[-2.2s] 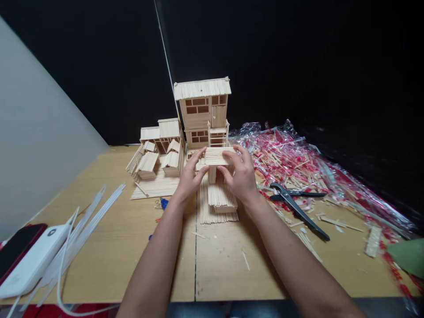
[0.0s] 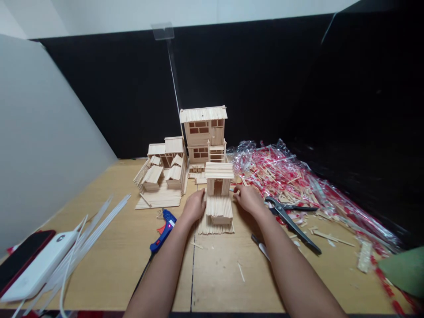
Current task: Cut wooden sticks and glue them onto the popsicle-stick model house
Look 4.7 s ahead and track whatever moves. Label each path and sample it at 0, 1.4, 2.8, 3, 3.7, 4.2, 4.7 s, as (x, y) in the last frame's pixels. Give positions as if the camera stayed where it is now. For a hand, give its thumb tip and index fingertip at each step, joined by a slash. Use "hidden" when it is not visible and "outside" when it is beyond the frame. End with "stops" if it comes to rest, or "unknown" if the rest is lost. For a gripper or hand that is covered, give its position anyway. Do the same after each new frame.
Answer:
thin wooden stick: hidden hidden hidden hidden (282, 237) (283, 270) (250, 262)
left hand: (208, 199)/(208, 192) (194, 192)/(192, 193) (183, 196)/(184, 197) (184, 199)/(187, 199) (187, 202)/(189, 204) (206, 212)/(205, 209) (258, 259)/(256, 260)
right hand: (236, 195)/(235, 192) (269, 173)/(268, 168) (295, 237)/(293, 238) (289, 234)/(290, 236) (281, 234)/(272, 223) (286, 260)/(276, 258) (277, 229)/(279, 205)

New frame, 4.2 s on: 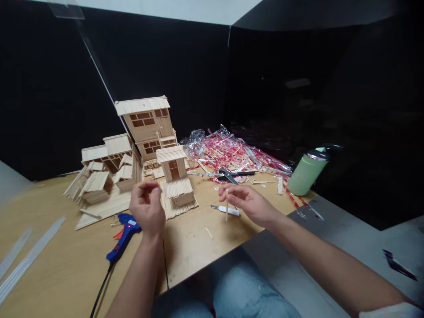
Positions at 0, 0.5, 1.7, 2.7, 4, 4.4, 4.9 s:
white utility knife: (227, 210) (227, 210) (227, 210) (218, 235) (243, 224) (238, 225) (230, 228)
thin wooden stick: (227, 206) (207, 215) (196, 217) (206, 261) (222, 250) stops
left hand: (159, 189)/(157, 187) (211, 209)/(212, 212) (197, 211)/(195, 201) (205, 260)/(214, 264) (220, 264)/(225, 288) (220, 267)/(225, 289) (218, 255)/(225, 271)
right hand: (226, 196)/(223, 202) (228, 189)/(226, 171) (233, 191)/(232, 176) (208, 245)/(211, 249) (242, 222)/(245, 233) (236, 220)/(242, 234) (221, 239)/(226, 241)

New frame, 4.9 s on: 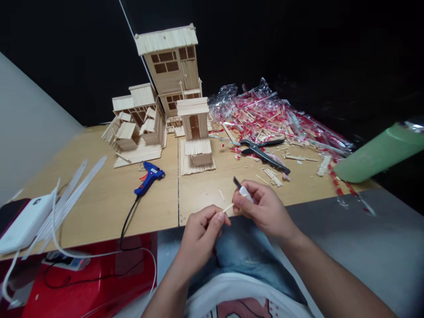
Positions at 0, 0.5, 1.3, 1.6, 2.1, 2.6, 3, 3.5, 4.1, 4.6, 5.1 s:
white utility knife: (244, 192) (237, 198) (238, 202) (276, 162) (244, 206) (251, 195) (252, 174) (251, 181) (251, 178) (253, 184) (240, 181)
thin wooden stick: (227, 209) (230, 205) (234, 198) (237, 210) (236, 212) (232, 214) (228, 223) (223, 218) (224, 220) (230, 213) (202, 199)
left hand: (224, 212)/(228, 227) (226, 196)/(227, 198) (237, 204)/(237, 219) (243, 214)/(246, 230) (240, 210)/(241, 228) (232, 213)/(232, 229) (226, 217)/(226, 239) (223, 215)/(222, 234) (225, 214)/(225, 234) (230, 216)/(230, 236) (203, 202)/(211, 214)
right hand: (231, 200)/(236, 203) (230, 198)/(231, 207) (235, 202)/(242, 215) (268, 168)/(273, 184) (243, 210)/(246, 223) (253, 195)/(260, 206) (249, 180)/(259, 192) (246, 187)/(256, 198) (244, 189)/(250, 199) (247, 196)/(251, 205) (243, 170)/(245, 175)

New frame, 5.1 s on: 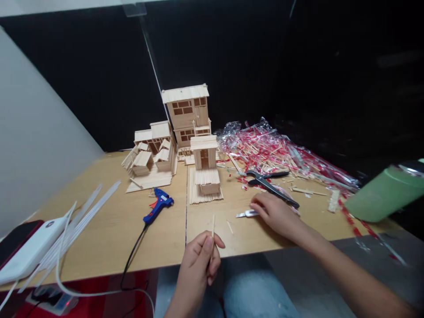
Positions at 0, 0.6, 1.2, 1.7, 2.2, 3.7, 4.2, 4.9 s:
white utility knife: (250, 213) (252, 210) (252, 210) (252, 210) (252, 210) (252, 210) (252, 210) (239, 193)
black-handled cutters: (270, 185) (268, 181) (283, 176) (282, 210) (281, 268) (269, 181) (264, 182) (268, 183)
thin wooden stick: (213, 231) (192, 231) (202, 229) (207, 219) (226, 205) (223, 205) (197, 217) (188, 200)
left hand: (214, 235)/(222, 249) (192, 233)/(202, 235) (203, 233)/(211, 235) (209, 222)/(215, 219) (226, 215)/(228, 217) (227, 206)/(224, 209) (196, 217)/(197, 224) (188, 196)/(192, 206)
right hand: (252, 202)/(254, 207) (269, 188)/(259, 170) (275, 178)/(272, 177) unknown

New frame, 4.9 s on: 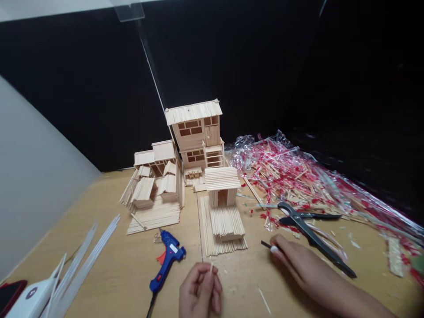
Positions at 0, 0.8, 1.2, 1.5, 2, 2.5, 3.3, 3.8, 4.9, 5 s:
white utility knife: (274, 249) (233, 222) (230, 225) (227, 224) (239, 215) (242, 227) (245, 217) (230, 222) stops
thin wooden stick: (211, 268) (226, 222) (224, 225) (222, 224) (223, 227) (225, 231) (226, 222) (223, 223) stops
left hand: (212, 268)/(216, 273) (224, 224)/(223, 222) (224, 222)/(223, 223) (228, 223)/(225, 226) (166, 208)/(179, 217) (224, 225)/(220, 223) (226, 225)/(229, 225) (224, 223)/(223, 222) (222, 222)/(222, 224) (223, 224)/(221, 225)
right hand: (273, 251)/(276, 261) (233, 224)/(234, 240) (231, 225)/(235, 242) (228, 231)/(227, 241) (241, 218)/(238, 228) (227, 231)/(225, 228) (233, 216)/(229, 215) (231, 228)/(232, 241) stops

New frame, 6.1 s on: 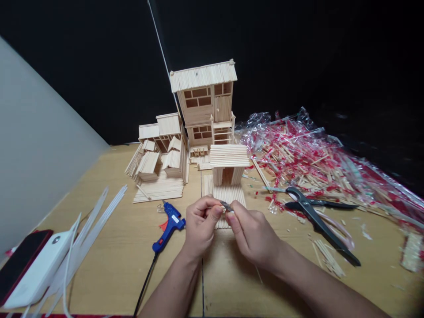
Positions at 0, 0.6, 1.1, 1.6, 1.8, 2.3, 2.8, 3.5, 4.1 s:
white utility knife: (229, 208) (222, 209) (224, 218) (216, 222) (228, 222) (255, 221) (258, 233) (256, 231) (246, 240)
thin wooden stick: (223, 208) (215, 209) (218, 218) (212, 226) (222, 222) (241, 226) (247, 233) (245, 234) (242, 242)
left hand: (223, 206)/(224, 210) (217, 208)/(217, 212) (216, 219)/(217, 219) (212, 227)/(211, 228) (221, 225)/(222, 224) (235, 232)/(239, 235) (239, 242)/(242, 245) (236, 240)/(242, 244) (236, 243)/(240, 252)
right hand: (228, 215)/(229, 225) (222, 218)/(223, 225) (224, 229)/(223, 235) (218, 232)/(217, 241) (228, 231)/(230, 242) (257, 231)/(257, 239) (260, 245)/(268, 262) (256, 240)/(259, 250) (247, 254)/(245, 266)

